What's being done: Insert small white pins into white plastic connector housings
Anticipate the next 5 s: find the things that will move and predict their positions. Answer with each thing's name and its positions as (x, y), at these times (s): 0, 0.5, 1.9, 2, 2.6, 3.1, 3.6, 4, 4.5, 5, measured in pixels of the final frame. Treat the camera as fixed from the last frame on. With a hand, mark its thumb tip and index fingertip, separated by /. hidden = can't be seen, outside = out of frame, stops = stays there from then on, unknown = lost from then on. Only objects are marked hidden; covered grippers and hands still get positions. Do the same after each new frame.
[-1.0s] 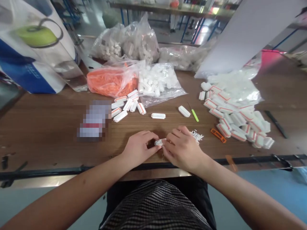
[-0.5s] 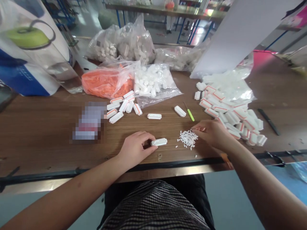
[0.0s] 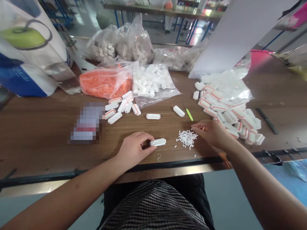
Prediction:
right hand: (193, 128)/(191, 130) (193, 129)/(192, 131) (156, 143)/(159, 147) (156, 142)/(159, 147) (157, 142)/(158, 146) (156, 142)/(158, 147) (156, 143)/(158, 147) (157, 147)/(157, 149) (199, 134)/(197, 136) (203, 137)/(201, 139)

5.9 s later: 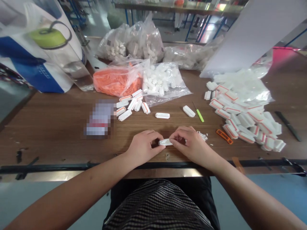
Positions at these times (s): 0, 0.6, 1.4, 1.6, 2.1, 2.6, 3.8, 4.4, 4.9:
right hand: (171, 139)/(172, 144) (170, 140)/(169, 144) (169, 143)/(169, 146) (178, 138)/(174, 138) (202, 131)/(200, 134) (178, 137)/(178, 142) (201, 131)/(197, 132) (209, 134)/(209, 137) (209, 133)/(208, 136)

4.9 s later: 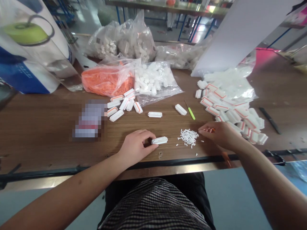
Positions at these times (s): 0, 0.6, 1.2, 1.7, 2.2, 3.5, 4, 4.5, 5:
right hand: (201, 131)/(200, 133) (200, 131)/(199, 134) (162, 139)/(164, 144) (163, 143)/(162, 145) (192, 127)/(192, 131) (163, 138)/(164, 142) (171, 136)/(169, 138) (187, 129)/(186, 132) (186, 129)/(187, 133)

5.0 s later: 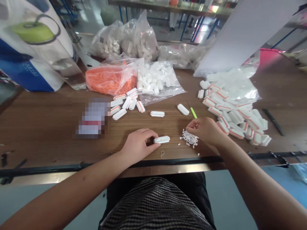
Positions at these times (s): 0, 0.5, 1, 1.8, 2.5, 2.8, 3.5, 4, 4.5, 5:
right hand: (188, 129)/(189, 132) (165, 138)/(167, 141) (173, 138)/(171, 140) (199, 132)/(199, 135) (167, 137)/(168, 140) (166, 136)/(168, 140) (171, 138)/(169, 139) (195, 129)/(194, 133) (196, 128)/(195, 132) (201, 128)/(200, 132)

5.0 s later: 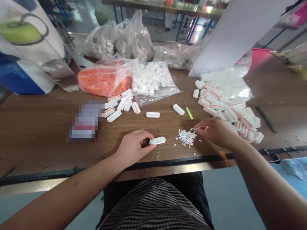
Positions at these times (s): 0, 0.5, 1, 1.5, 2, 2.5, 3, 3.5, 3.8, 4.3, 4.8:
right hand: (197, 128)/(195, 132) (197, 127)/(195, 130) (194, 127)/(193, 131) (190, 128)/(191, 131) (163, 138)/(164, 142) (166, 140)/(167, 144) (196, 129)/(195, 133) (199, 129)/(198, 132) (186, 130)/(186, 134) (164, 136)/(166, 142) (164, 137)/(165, 143)

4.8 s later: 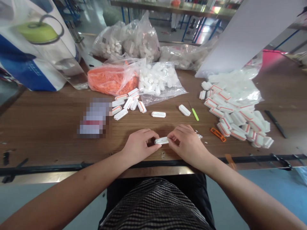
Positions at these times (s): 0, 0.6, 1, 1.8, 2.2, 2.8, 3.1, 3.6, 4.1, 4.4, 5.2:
right hand: (169, 137)/(170, 142) (171, 141)/(168, 142) (194, 136)/(190, 138) (207, 142)/(204, 146) (190, 140)/(189, 143) (170, 138)/(172, 145) (170, 139)/(168, 142) (179, 138)/(174, 139) (203, 137)/(204, 142) (208, 137)/(206, 140) (191, 138)/(192, 142)

